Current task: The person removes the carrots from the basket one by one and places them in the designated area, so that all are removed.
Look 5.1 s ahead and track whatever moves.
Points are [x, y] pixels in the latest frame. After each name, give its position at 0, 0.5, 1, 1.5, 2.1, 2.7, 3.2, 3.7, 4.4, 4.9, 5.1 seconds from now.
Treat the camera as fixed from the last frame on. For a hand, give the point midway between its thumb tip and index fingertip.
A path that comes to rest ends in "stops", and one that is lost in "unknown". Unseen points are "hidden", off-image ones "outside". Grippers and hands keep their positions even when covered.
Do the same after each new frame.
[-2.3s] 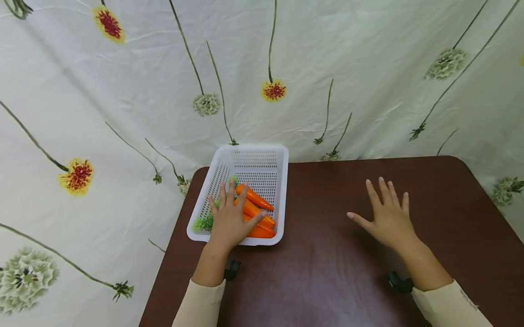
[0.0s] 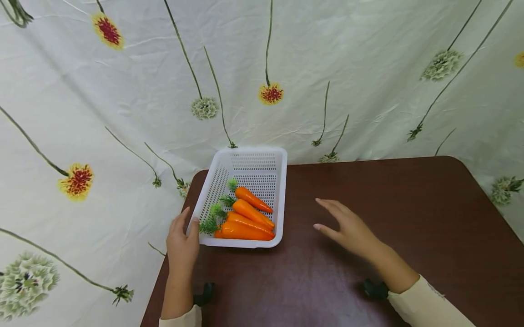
left hand: [182, 212] [182, 219] [177, 224] [180, 225] [184, 226] [190, 227] [197, 226] stops
right hand: [305, 213] [295, 220] [285, 223] [274, 224] [261, 226] [255, 226] [249, 225] [247, 223] [237, 224] [233, 225] [233, 227]

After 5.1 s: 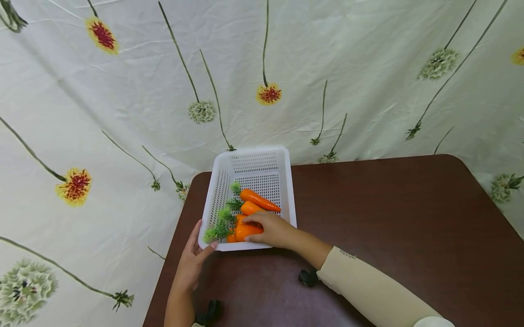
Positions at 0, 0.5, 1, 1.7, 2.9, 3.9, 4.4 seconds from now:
orange toy carrot with frilly top: [254, 232] [255, 231] [254, 228] [256, 225] [271, 208] [298, 194] [304, 197]
right hand: [233, 230] [233, 230] [233, 228] [235, 220] [256, 195] [287, 178] [294, 181]

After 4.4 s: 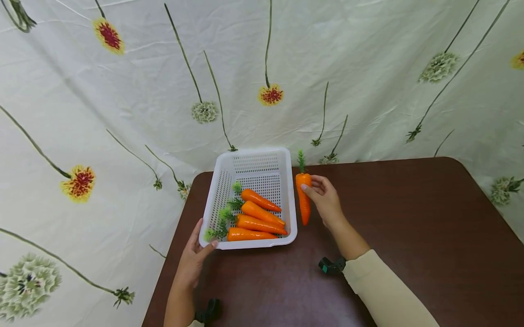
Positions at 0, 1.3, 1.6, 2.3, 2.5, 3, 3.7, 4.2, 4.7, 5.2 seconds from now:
orange toy carrot with frilly top: [305, 196] [312, 210] [312, 211] [313, 213] [313, 214] [314, 215] [314, 215] [315, 223] stops
right hand: [295, 181] [303, 193] [303, 194] [304, 197] [304, 198] [305, 200] [306, 199] [308, 191] [302, 188] [292, 188]

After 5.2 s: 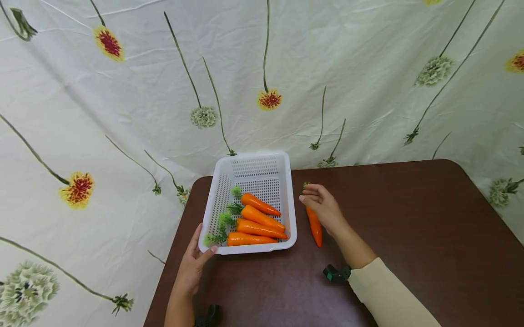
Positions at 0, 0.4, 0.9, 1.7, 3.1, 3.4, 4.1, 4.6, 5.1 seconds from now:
right hand: [291, 191] [284, 193] [272, 197] [258, 204] [244, 206] [242, 208] [240, 209] stops

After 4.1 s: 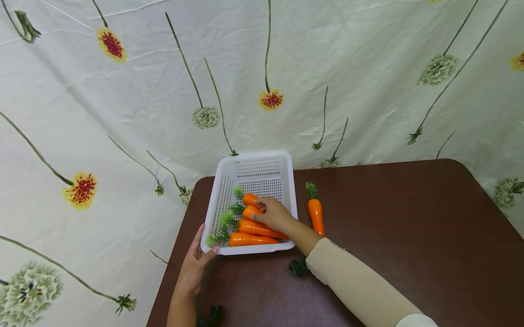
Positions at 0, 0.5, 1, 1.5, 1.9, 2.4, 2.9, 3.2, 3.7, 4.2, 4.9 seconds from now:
orange toy carrot with broad leaves: [258, 215] [258, 216] [258, 216] [258, 216] [257, 216] [256, 213] [255, 212] [255, 208] [256, 204] [260, 202] [275, 202]
right hand: [242, 209] [243, 212] [244, 213] [246, 213] [246, 212] [244, 209] [242, 206] [242, 202] [243, 197] [247, 195] [265, 194]

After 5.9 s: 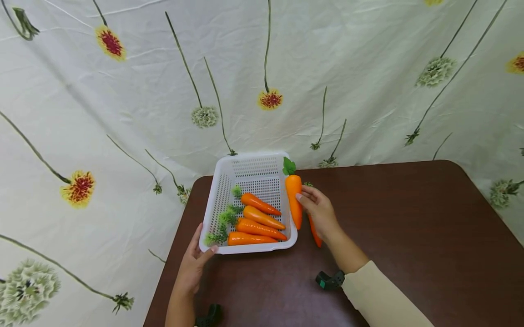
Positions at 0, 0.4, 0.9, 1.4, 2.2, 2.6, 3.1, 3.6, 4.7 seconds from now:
orange toy carrot with broad leaves: [295, 200] [308, 200] [321, 204] [325, 209] [327, 216] stops
right hand: [288, 190] [300, 192] [313, 195] [319, 199] [319, 206] [320, 207] [320, 208] [319, 208] [316, 196]

